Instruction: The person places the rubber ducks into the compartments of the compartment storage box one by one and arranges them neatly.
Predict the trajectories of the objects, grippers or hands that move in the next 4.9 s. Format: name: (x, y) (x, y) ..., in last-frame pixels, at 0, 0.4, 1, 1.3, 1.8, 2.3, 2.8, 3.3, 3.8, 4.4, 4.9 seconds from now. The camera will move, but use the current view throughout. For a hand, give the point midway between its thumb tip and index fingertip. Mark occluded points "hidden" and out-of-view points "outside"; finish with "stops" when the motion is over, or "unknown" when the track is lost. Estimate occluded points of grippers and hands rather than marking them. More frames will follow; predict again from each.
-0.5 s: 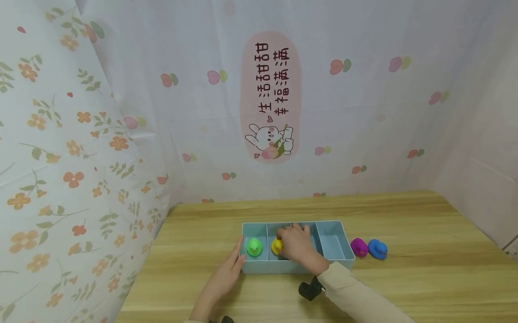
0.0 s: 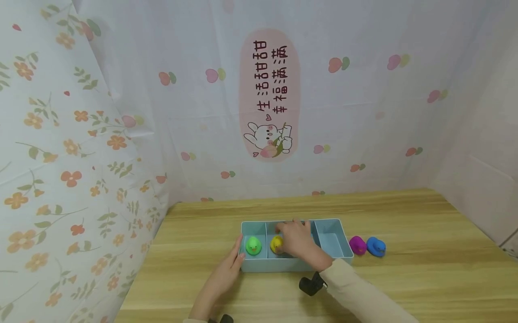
right hand: (278, 244) (280, 238) (287, 235) (294, 233) (305, 231) (317, 227) (335, 225) (357, 225) (375, 232) (382, 244) (382, 249)

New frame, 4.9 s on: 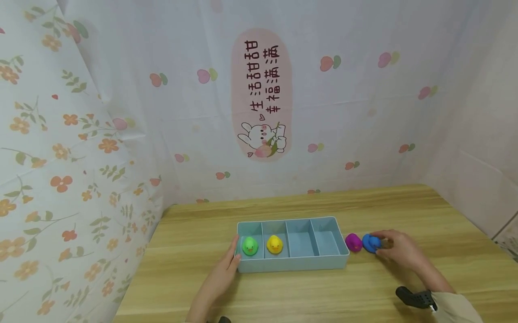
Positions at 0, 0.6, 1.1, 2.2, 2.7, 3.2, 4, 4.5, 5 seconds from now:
blue rubber duck: (372, 243) (372, 243) (372, 242) (364, 233) (355, 230) (345, 229) (329, 229) (317, 231) (306, 231)
right hand: (377, 245) (374, 245) (375, 243) (368, 234) (358, 231) (348, 231) (332, 231) (320, 232) (308, 233)

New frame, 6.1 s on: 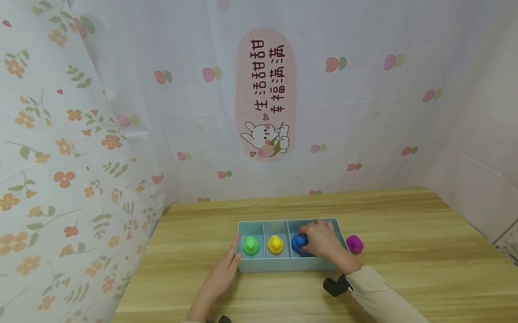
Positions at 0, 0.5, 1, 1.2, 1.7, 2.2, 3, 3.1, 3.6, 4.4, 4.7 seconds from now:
right hand: (303, 246) (302, 247) (303, 248) (302, 248) (305, 245) (307, 238) (329, 235) (332, 234) (348, 231) (358, 238) (358, 242)

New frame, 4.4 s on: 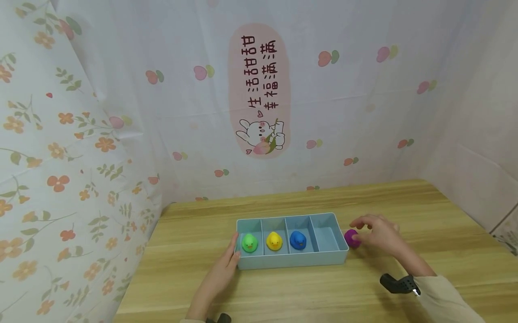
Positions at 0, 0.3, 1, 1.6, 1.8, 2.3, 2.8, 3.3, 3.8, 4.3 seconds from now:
purple rubber duck: (352, 239) (352, 239) (353, 239) (354, 236) (354, 234) (355, 226) (351, 223) (344, 223) (332, 223) (326, 227)
right hand: (355, 233) (355, 237) (354, 242) (354, 237) (354, 235) (356, 227) (351, 224) (344, 225) (334, 226) (328, 229)

